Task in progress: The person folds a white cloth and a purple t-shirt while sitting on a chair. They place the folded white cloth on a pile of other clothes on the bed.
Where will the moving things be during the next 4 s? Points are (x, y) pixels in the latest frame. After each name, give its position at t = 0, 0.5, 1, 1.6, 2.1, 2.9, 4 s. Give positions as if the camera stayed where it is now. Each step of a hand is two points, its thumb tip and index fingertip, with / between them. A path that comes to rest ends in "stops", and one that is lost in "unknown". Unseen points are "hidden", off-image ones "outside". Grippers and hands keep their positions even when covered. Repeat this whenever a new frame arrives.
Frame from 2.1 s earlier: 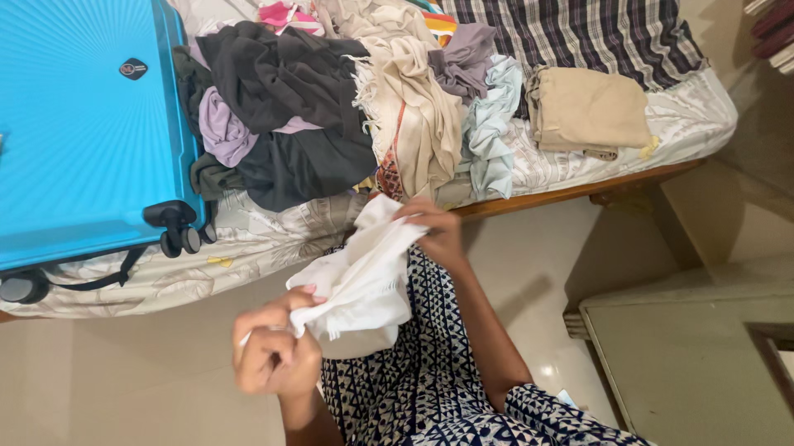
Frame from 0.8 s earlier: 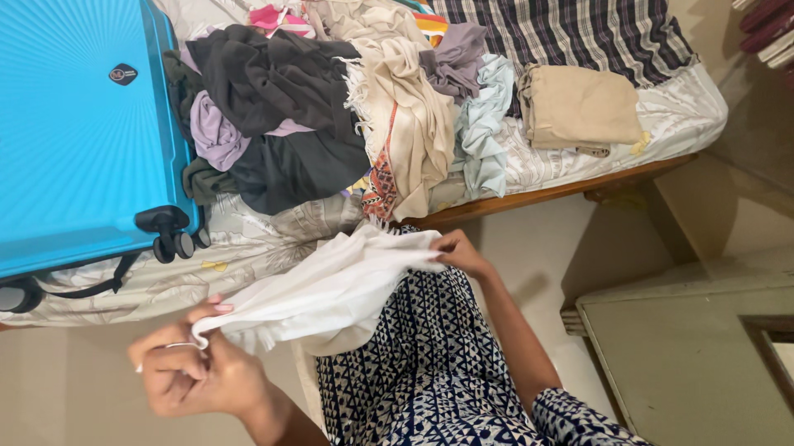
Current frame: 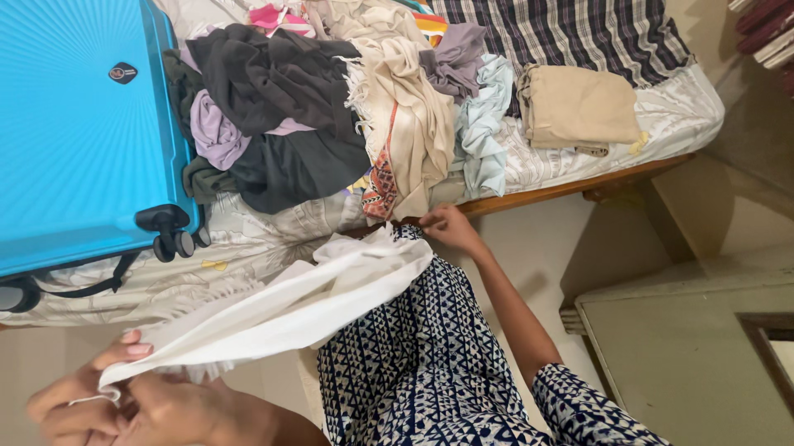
white fringed cloth: (295, 307) (307, 301) (339, 282) (339, 283) (336, 288) (338, 287) (339, 295)
left hand: (135, 363)/(119, 390) (154, 357)/(143, 395) (229, 287)/(234, 321) (272, 279)/(273, 305) (267, 281)/(269, 309) (260, 292)/(265, 311) (253, 290)/(266, 272)
right hand: (426, 230)/(421, 218) (418, 228)/(416, 223) (441, 238)/(441, 229) (382, 284)/(380, 273) (383, 283)/(378, 270) (384, 267)/(379, 258) (381, 251)/(377, 241)

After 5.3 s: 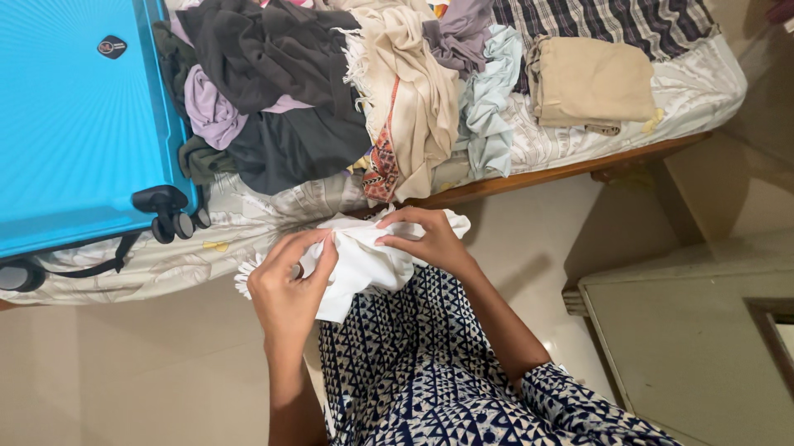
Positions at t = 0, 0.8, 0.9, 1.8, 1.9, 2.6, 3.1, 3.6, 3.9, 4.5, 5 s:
white fringed cloth: (352, 263) (354, 262) (354, 261) (356, 260) (355, 260) (350, 258) (343, 258) (339, 257) (339, 254) (341, 255) (357, 248)
left hand: (329, 240)/(322, 229) (324, 237)/(315, 228) (324, 235)/(317, 224) (325, 235)/(320, 226) (323, 235)/(316, 224) (313, 234)/(306, 225) (292, 230)/(287, 222) (272, 226)/(268, 222) (274, 227)/(270, 222) (266, 230)/(261, 220) (326, 225)/(304, 203)
right hand: (382, 242)/(383, 226) (407, 230)/(405, 221) (404, 234)/(404, 224) (402, 233)/(399, 224) (411, 230)/(408, 221) (392, 237)/(395, 231) (406, 238)/(404, 231) (390, 273)/(388, 270) (394, 253)/(397, 247) (446, 219)/(441, 211) (426, 219)/(423, 208)

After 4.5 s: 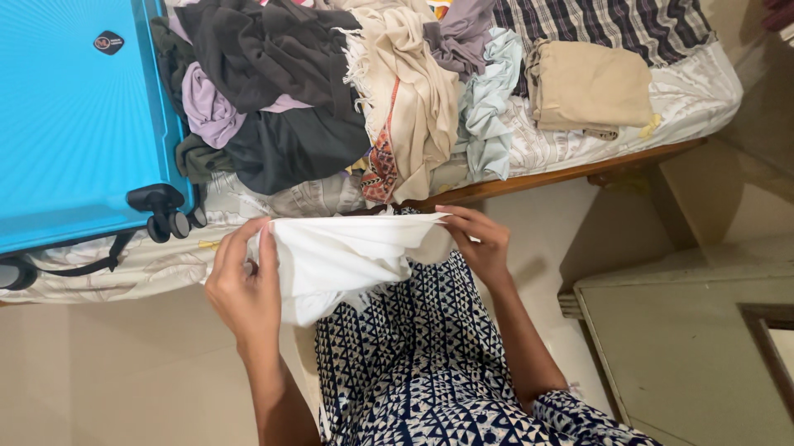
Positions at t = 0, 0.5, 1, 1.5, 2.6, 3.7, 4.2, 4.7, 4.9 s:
white fringed cloth: (341, 258) (357, 251) (360, 265) (370, 260) (360, 250) (368, 254) (371, 223) (393, 182) (388, 201)
left hand: (266, 232)/(261, 222) (327, 227)/(305, 204) (405, 250)/(394, 238) (382, 235)/(374, 228) (309, 225)/(301, 226) (338, 231)/(331, 227) (217, 303)/(174, 255) (93, 199)/(76, 165) (144, 195)/(153, 169)
right hand: (446, 222)/(442, 213) (427, 221)/(424, 211) (419, 243)/(413, 236) (413, 238)/(411, 228) (451, 226)/(455, 215) (472, 218)/(474, 192) (603, 96)/(595, 78) (765, 34)/outside (706, 57)/(705, 24)

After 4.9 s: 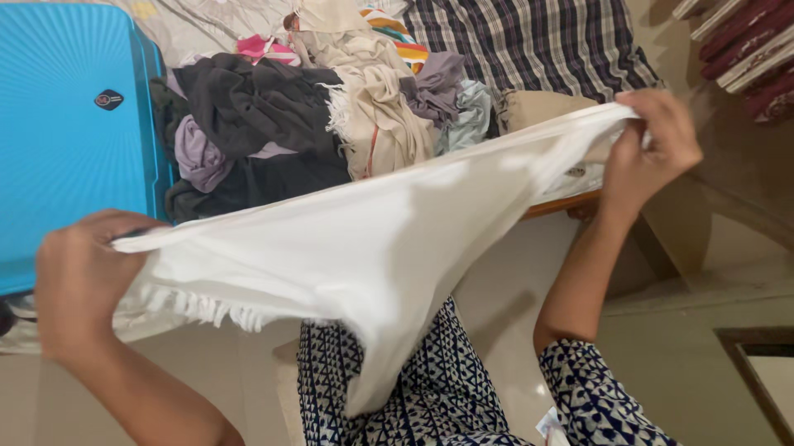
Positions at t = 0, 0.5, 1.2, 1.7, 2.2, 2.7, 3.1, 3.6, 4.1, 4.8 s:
white fringed cloth: (366, 248) (363, 246) (391, 286) (360, 238) (347, 261) (365, 251) (354, 274) stops
left hand: (145, 247)/(155, 224) (82, 271)/(78, 247) (100, 271)/(98, 259) (170, 209)/(160, 200) (185, 216)/(188, 212) (284, 215)/(281, 219) (362, 227)/(361, 220) (360, 227)/(363, 219) (358, 235)/(367, 228) (348, 237)/(356, 229)
right hand: (635, 120)/(627, 95) (622, 137)/(619, 130) (677, 171)/(669, 159) (538, 113)/(538, 95) (481, 148)/(483, 137) (441, 166)/(447, 152) (366, 233)/(369, 218) (382, 233)/(385, 225) (374, 248)/(371, 236) (375, 253)/(371, 239)

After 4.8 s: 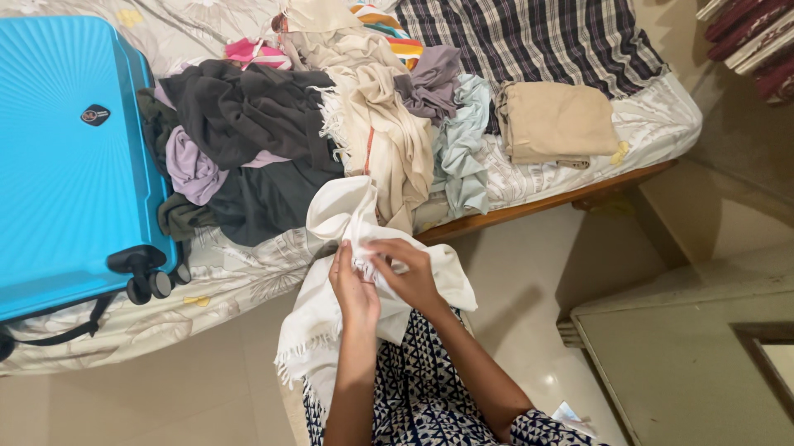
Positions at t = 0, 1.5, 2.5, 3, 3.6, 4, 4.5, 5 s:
left hand: (344, 243)/(352, 234) (400, 273)/(397, 239) (390, 272)/(381, 250) (400, 274)/(388, 249) (403, 276)/(393, 251) (405, 275)/(395, 250) stops
right hand: (373, 259)/(368, 245) (394, 243)/(401, 222) (390, 223)/(387, 220) (400, 208)/(404, 200) (395, 206)/(398, 203) (391, 213)/(401, 202) (398, 211)/(408, 216) (397, 209)/(397, 202)

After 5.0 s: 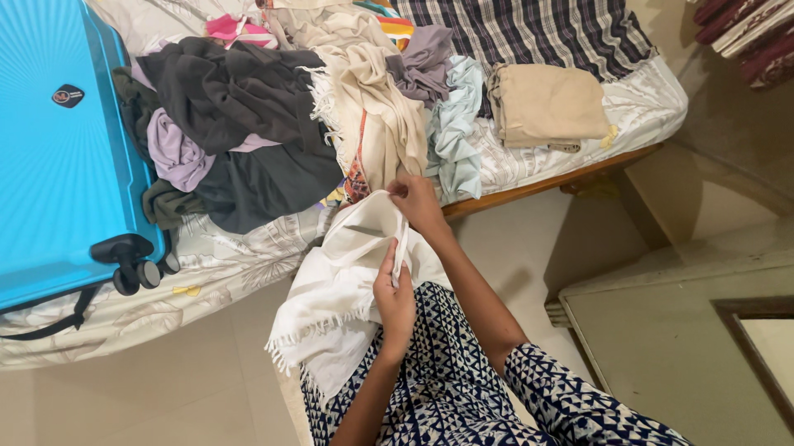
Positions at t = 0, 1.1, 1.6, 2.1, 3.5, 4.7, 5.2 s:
white fringed cloth: (349, 285) (349, 283) (350, 283) (361, 276) (359, 275) (469, 159) (350, 232)
left hand: (404, 265)/(394, 241) (399, 249)/(368, 223) (382, 246)/(352, 220) (342, 239)/(347, 222) (338, 234)/(335, 223) (381, 214)/(360, 197) (264, 300)/(268, 287)
right hand: (389, 196)/(390, 189) (392, 281)/(392, 262) (385, 273)/(387, 249) (422, 243)/(416, 243) (435, 256)/(432, 247) outside (333, 115)/(331, 104)

